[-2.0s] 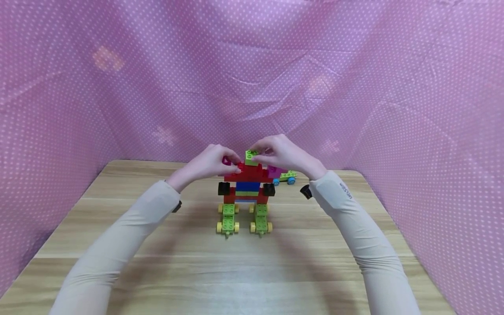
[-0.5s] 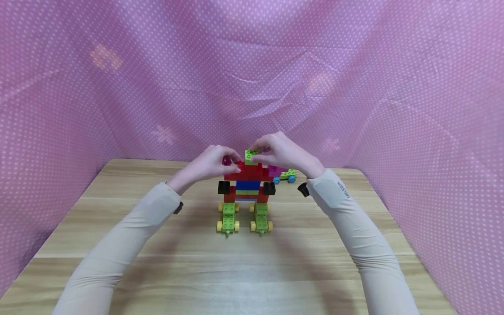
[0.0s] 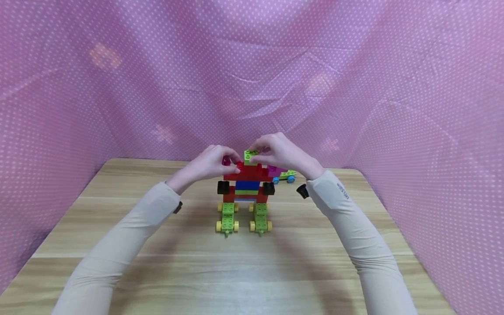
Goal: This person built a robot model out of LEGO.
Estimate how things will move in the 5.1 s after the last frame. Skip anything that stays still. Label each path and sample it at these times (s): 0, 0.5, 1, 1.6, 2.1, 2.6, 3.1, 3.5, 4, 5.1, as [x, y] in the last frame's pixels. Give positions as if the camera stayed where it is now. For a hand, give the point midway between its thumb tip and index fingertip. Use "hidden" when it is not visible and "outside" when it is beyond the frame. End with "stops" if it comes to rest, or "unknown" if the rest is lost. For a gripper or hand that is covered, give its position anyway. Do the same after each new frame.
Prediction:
green toy car base with blue wheels: [284, 176] [284, 176] [284, 176] [284, 176] [284, 176] [284, 176] [284, 176] [284, 176] [286, 176] [300, 181]
left hand: [237, 168] [237, 167] [237, 167] [232, 164] [222, 162] [217, 163] [214, 165] stops
right hand: [246, 158] [246, 158] [246, 158] [249, 157] [259, 152] [277, 148] [284, 162] [283, 169] [284, 174] [300, 183]

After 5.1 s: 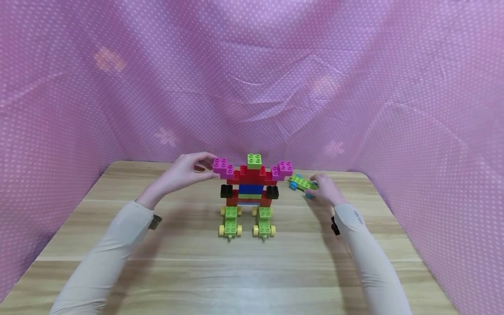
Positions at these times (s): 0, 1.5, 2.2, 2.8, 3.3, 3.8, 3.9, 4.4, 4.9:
green toy car base with blue wheels: [304, 185] [321, 187] [316, 156] [279, 148] [260, 154] [256, 156] stops
right hand: [304, 186] [319, 187] [313, 157] [275, 148] [256, 153] [251, 155] stops

